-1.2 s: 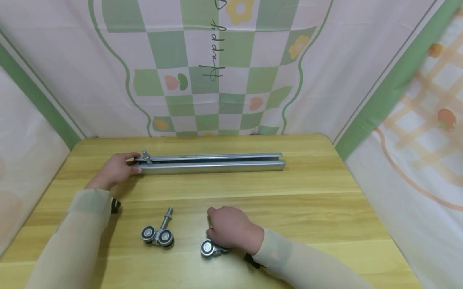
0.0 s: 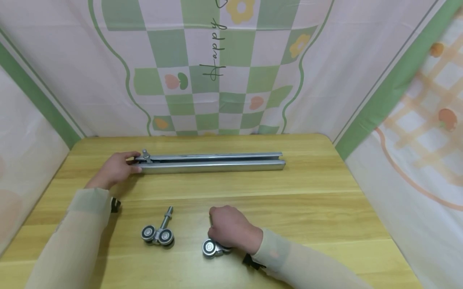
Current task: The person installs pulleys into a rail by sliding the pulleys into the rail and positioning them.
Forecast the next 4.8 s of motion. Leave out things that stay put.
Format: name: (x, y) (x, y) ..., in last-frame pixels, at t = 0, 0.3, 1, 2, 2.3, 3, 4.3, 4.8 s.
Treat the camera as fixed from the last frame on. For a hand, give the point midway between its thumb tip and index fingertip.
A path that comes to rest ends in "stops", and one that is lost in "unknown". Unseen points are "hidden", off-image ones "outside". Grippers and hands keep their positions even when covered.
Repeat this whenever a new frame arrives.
four-wheel metal pulley with bolt: (216, 246) (218, 245) (228, 240) (261, 213) (266, 212) (271, 211) (258, 222) (258, 222)
right hand: (224, 229) (226, 229) (236, 223) (269, 192) (275, 191) (284, 198) (272, 215) (272, 216)

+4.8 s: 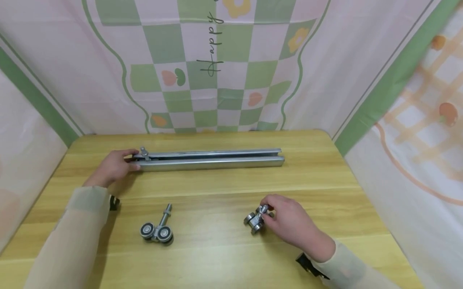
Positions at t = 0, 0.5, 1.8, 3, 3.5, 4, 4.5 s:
four-wheel metal pulley with bolt: (257, 218) (257, 218) (257, 218) (279, 198) (290, 190) (301, 180) (308, 174)
right hand: (271, 212) (270, 210) (273, 210) (297, 188) (308, 178) (319, 169) (327, 162)

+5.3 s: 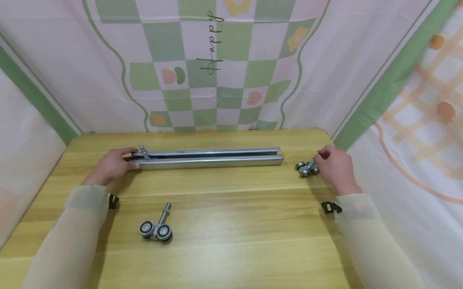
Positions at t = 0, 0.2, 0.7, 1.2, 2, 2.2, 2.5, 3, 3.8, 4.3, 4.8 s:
four-wheel metal pulley with bolt: (308, 167) (309, 167) (310, 167) (306, 162) (299, 157) (296, 156) (292, 156) (290, 155) (286, 154) (282, 153) (276, 151)
right hand: (327, 155) (326, 153) (326, 155) (324, 151) (316, 145) (312, 145) (307, 144) (303, 145) (298, 144) (296, 142) (288, 143)

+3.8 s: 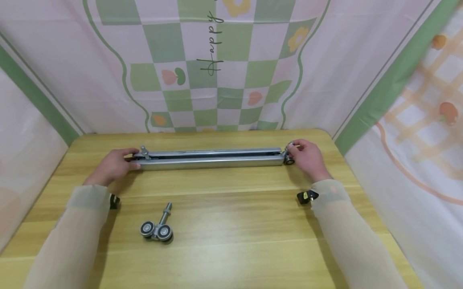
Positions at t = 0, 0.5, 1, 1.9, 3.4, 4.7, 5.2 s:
four-wheel metal pulley with bolt: (287, 154) (283, 153) (277, 152) (255, 152) (218, 153) (208, 152) (208, 151)
right hand: (298, 144) (297, 142) (289, 143) (265, 145) (231, 151) (223, 147) (222, 156)

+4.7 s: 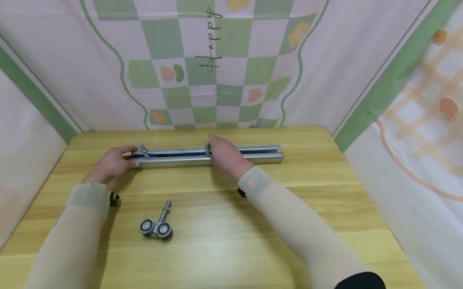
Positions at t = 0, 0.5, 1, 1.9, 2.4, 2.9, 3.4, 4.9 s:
right hand: (223, 144) (221, 154) (206, 178) (180, 206) (174, 209) (173, 213) (175, 215) (172, 202)

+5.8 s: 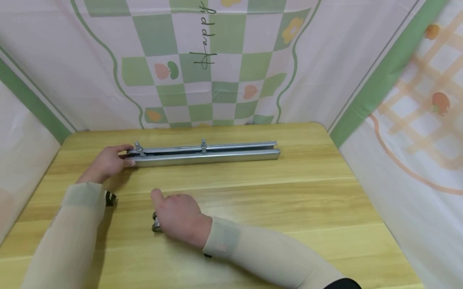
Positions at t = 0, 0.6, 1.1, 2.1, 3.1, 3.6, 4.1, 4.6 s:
four-wheel metal pulley with bolt: (158, 222) (158, 222) (160, 222) (175, 216) (239, 195) (271, 181) (291, 175) (304, 171)
right hand: (172, 205) (172, 214) (173, 213) (190, 207) (254, 184) (286, 170) (309, 162) (322, 160)

